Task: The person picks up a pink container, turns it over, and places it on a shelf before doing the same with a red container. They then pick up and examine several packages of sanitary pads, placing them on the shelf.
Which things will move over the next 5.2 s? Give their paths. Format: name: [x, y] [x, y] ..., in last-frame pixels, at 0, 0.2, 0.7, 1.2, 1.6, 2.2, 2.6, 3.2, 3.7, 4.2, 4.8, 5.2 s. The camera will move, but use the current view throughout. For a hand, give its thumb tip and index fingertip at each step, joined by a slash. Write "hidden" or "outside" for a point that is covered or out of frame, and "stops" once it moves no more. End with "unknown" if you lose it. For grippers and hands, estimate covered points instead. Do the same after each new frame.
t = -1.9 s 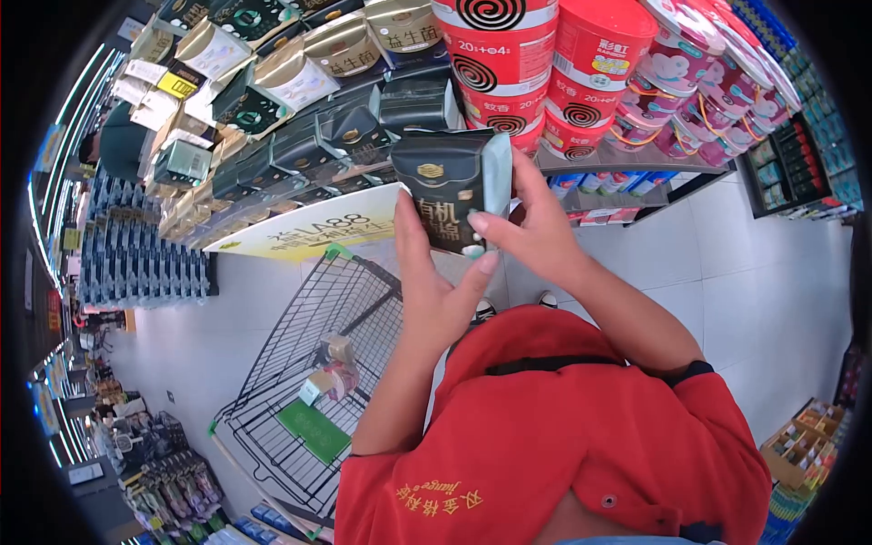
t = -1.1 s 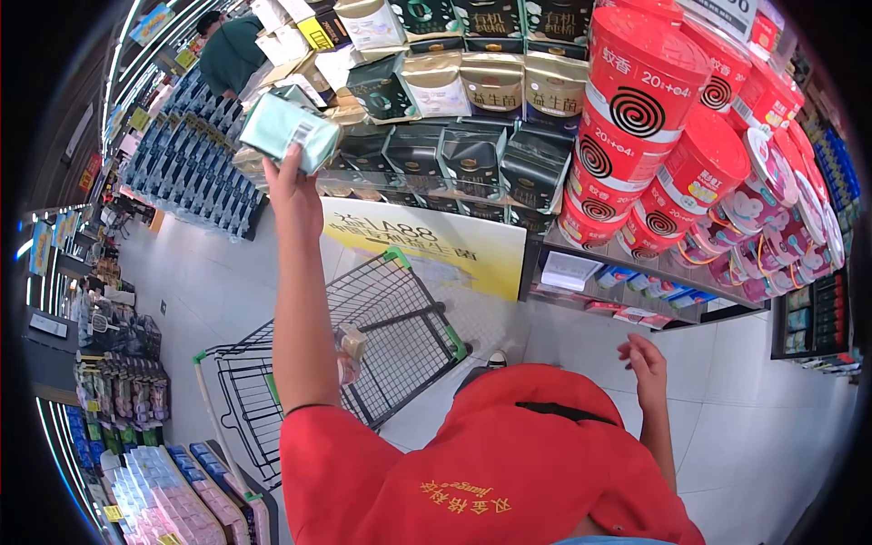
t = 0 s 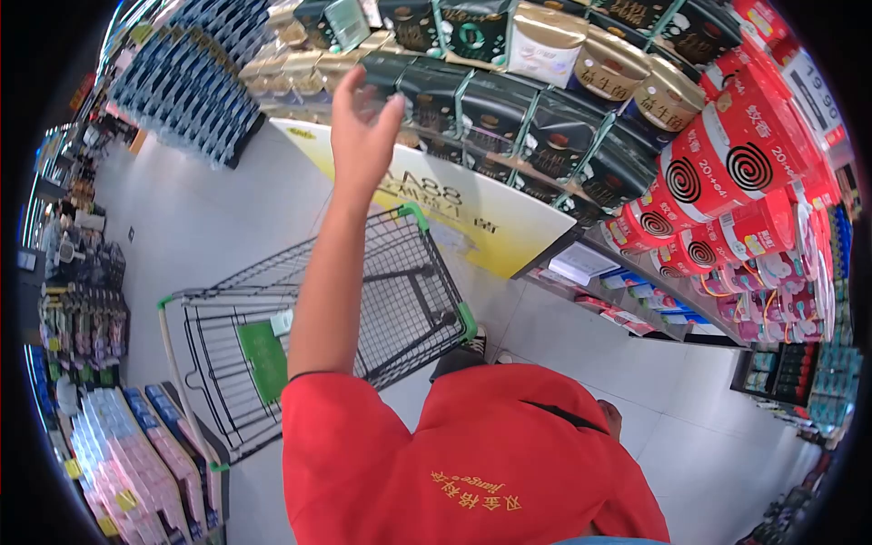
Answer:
gold and navy sanitary pad pack: [332, 294] [332, 294] [332, 294] [332, 294] [332, 294] [323, 297] [323, 301] [358, 311] [355, 336] [348, 341] [322, 338] [322, 328]
left hand: [398, 104]/[360, 77] [364, 277]/[360, 274] [372, 380]/[370, 389] [369, 375]/[367, 382] [355, 363]/[357, 356] [338, 293]/[319, 310] [333, 298]/[311, 314] [345, 307]/[358, 307] [339, 347]/[337, 325] [333, 367]/[323, 321] [312, 368]/[286, 328] [302, 368]/[305, 329]
right hand: [602, 404]/[599, 400] [600, 389]/[597, 385] [589, 344]/[584, 340] [449, 310]/[462, 282] [424, 280]/[441, 264] [415, 281]/[427, 267] [413, 287]/[423, 271] [400, 281]/[414, 263] [381, 327]/[386, 304] [342, 356]/[348, 312] [313, 356]/[317, 318] [308, 347]/[316, 306]

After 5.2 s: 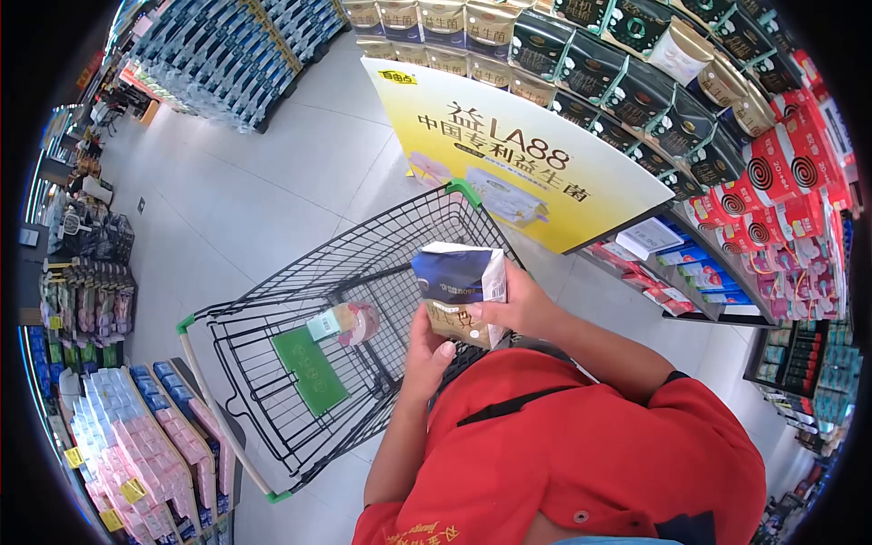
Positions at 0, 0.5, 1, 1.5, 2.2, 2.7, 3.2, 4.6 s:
gold and navy sanitary pad pack: [461, 292] [462, 254] [510, 188] [523, 170] [573, 68] outside outside hidden
left hand: [451, 342]/[435, 294] [436, 263]/[451, 245] [515, 218]/[479, 189] [504, 210]/[507, 173] [512, 250]/[478, 201] [454, 298]/[435, 275] [461, 316]/[444, 296] [441, 320]/[427, 303]
right hand: [471, 312]/[467, 262] [473, 257]/[471, 223] [535, 183]/[504, 166] [570, 153]/[525, 154] [589, 101]/[578, 33] outside outside [515, 44]/[503, 18]

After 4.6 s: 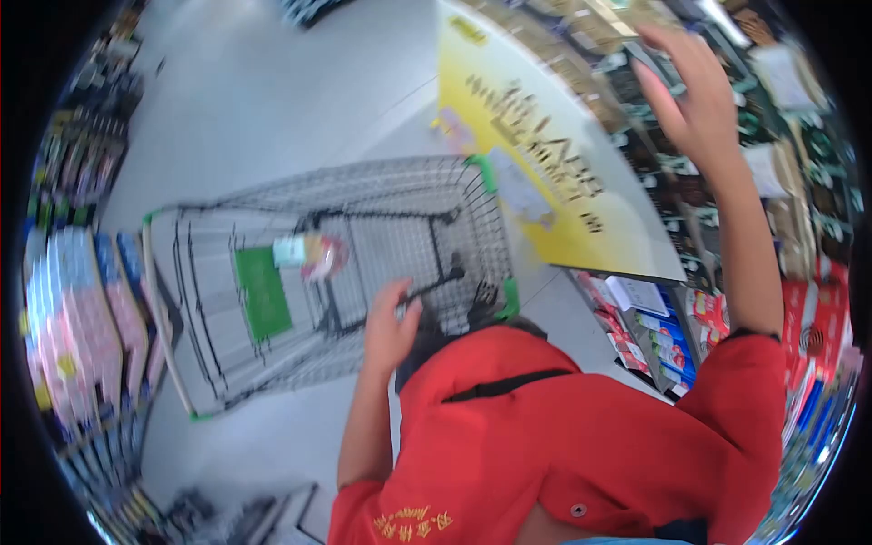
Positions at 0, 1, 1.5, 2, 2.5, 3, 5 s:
dark green sanitary pad pack with gold edge: [296, 251] [293, 243] [333, 262] [385, 287] [498, 327] [685, 403] [813, 402]
left hand: [414, 306]/[406, 283] [292, 233]/[259, 262] [329, 272]/[336, 259] [383, 309]/[373, 254] [456, 257]/[507, 256] [636, 371]/[644, 342] [476, 373]/[470, 348]
right hand: [639, 78]/[645, 46] [464, 308]/[462, 305] [461, 308]/[462, 306] [427, 308]/[424, 258] [480, 376]/[493, 351] [633, 411]/[681, 371] [821, 419]/[832, 403]

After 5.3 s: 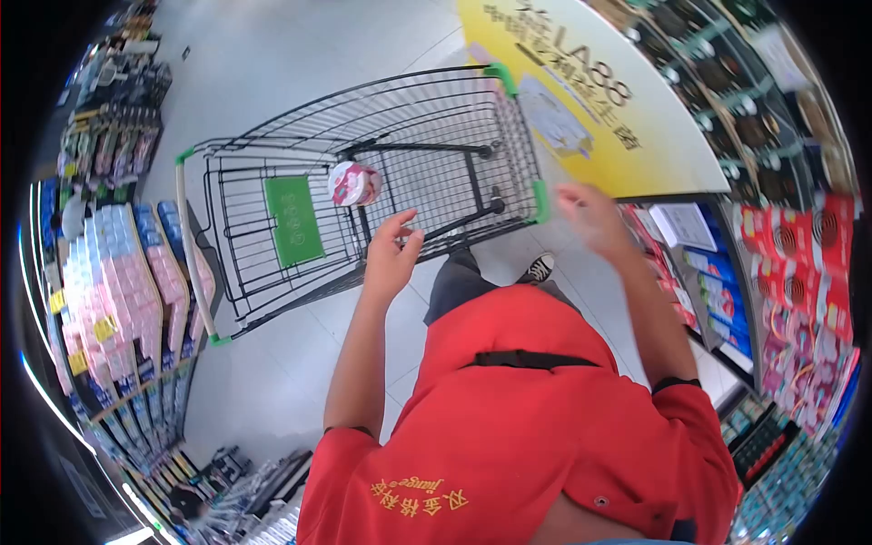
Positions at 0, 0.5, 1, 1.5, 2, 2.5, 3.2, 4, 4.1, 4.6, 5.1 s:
pink tub with white cartoon lid: [354, 184] [353, 184] [357, 191] [378, 213] [382, 194] [571, 235] [640, 306] [652, 286] [655, 295] [696, 351] [736, 331]
left hand: [419, 234]/[413, 215] [348, 179]/[333, 194] [357, 168]/[344, 201] [366, 193]/[363, 211] [361, 217]/[344, 193] [560, 305]/[547, 195] [627, 328]/[644, 280] [663, 296]/[668, 246] [665, 300]/[672, 247] [719, 358]/[729, 305] [776, 324]/[755, 287]
right hand: [567, 202]/[565, 192] [492, 205]/[494, 204] [494, 207]/[494, 204] [492, 203]/[497, 207] [495, 190]/[488, 176] [667, 313]/[628, 210] [714, 354]/[697, 306] [708, 349]/[679, 298] [711, 369]/[683, 307] [712, 406]/[701, 351] [758, 383]/[754, 333]

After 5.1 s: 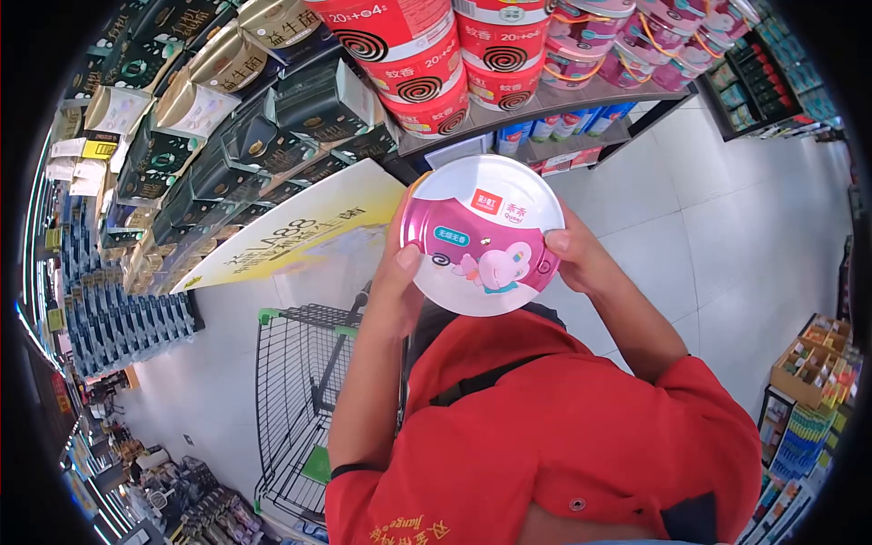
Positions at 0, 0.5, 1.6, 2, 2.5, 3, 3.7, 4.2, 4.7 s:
dark green sanitary pad pack with gold edge: hidden hidden hidden hidden hidden hidden hidden [649, 103] [652, 121]
pink tub with white cartoon lid: [482, 234] [489, 158] [609, 106] hidden hidden outside hidden hidden hidden
left hand: [406, 246]/[423, 201] [445, 175]/[413, 99] [575, 36]/[594, 56] unknown
right hand: [549, 234]/[511, 185] [561, 119]/[490, 129] [722, 162]/[665, 106] unknown

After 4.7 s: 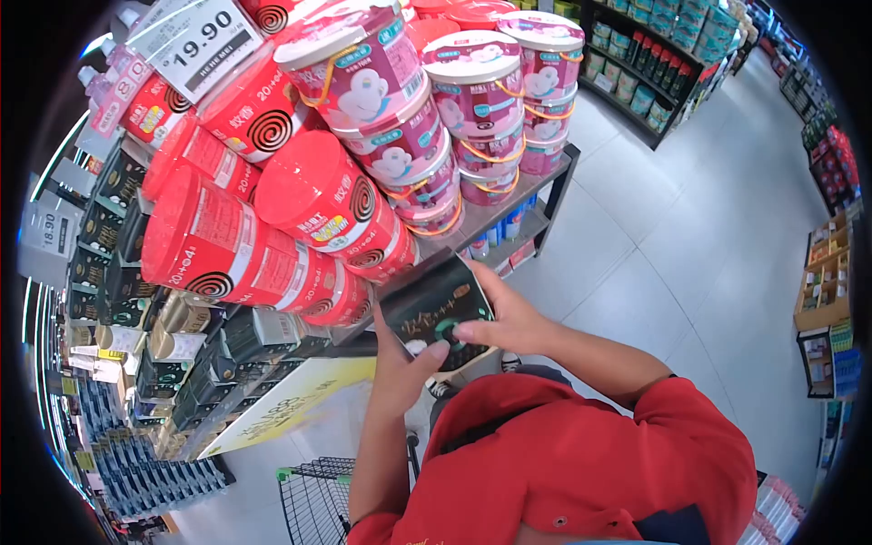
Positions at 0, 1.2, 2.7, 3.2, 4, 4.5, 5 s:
dark green sanitary pad pack with gold edge: [439, 315] [239, 225] [246, 109] [247, 99] [247, 95] [312, 76] [276, 31]
pink tub with white cartoon lid: [352, 65] [352, 65] outside outside outside outside outside
left hand: [443, 346]/[394, 288] [283, 268]/[217, 203] [240, 152]/[215, 104] [243, 142]/[212, 103] [243, 143]/[211, 98] [319, 152]/[247, 86] [317, 83]/[251, 60]
right hand: [459, 334]/[451, 262] [397, 121]/outside outside outside outside [360, 12]/[332, 3] [354, 55]/[306, 3]

